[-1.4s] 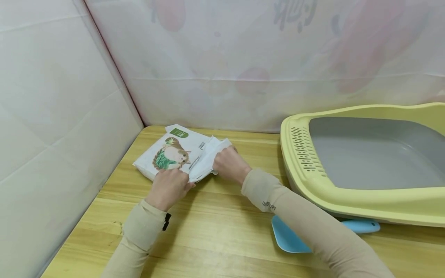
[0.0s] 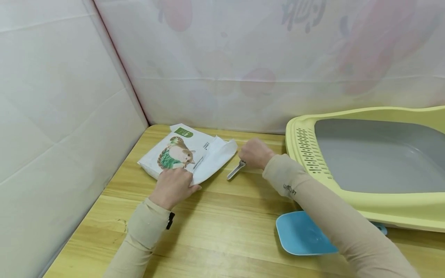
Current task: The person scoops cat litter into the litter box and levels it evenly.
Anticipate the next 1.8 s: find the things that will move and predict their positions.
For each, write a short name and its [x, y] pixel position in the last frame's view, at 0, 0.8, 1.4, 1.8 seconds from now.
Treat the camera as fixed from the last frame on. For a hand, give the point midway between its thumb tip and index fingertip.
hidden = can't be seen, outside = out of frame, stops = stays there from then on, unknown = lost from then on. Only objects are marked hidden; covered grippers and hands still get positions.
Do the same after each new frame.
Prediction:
right hand: [258, 158] [260, 164] stops

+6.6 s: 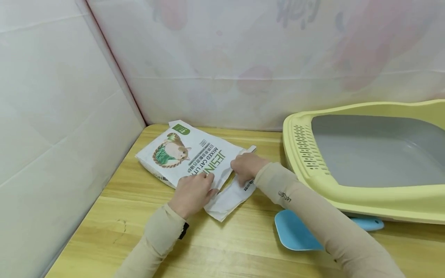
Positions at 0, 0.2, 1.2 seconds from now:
left hand: [220, 190] [220, 193] [216, 176]
right hand: [248, 179] [248, 180] [234, 177]

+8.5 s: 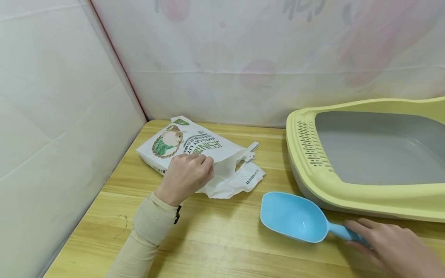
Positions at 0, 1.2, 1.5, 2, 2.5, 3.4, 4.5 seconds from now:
blue plastic scoop: [306, 221] [274, 191] [269, 187] [259, 182] [249, 179] [242, 170] [231, 169]
right hand: [351, 241] [329, 218] [324, 212] [307, 203] [297, 196] [275, 180] [259, 180]

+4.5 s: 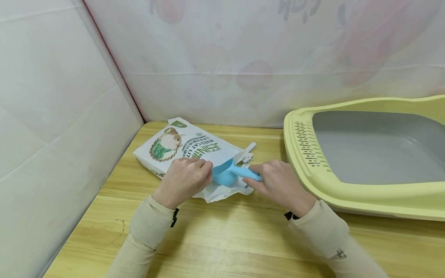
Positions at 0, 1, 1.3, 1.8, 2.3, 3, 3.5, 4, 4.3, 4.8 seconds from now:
right hand: [258, 182] [251, 180] [248, 180] [249, 184] [258, 188] [255, 186] [256, 187] [260, 187] [264, 189] [269, 193]

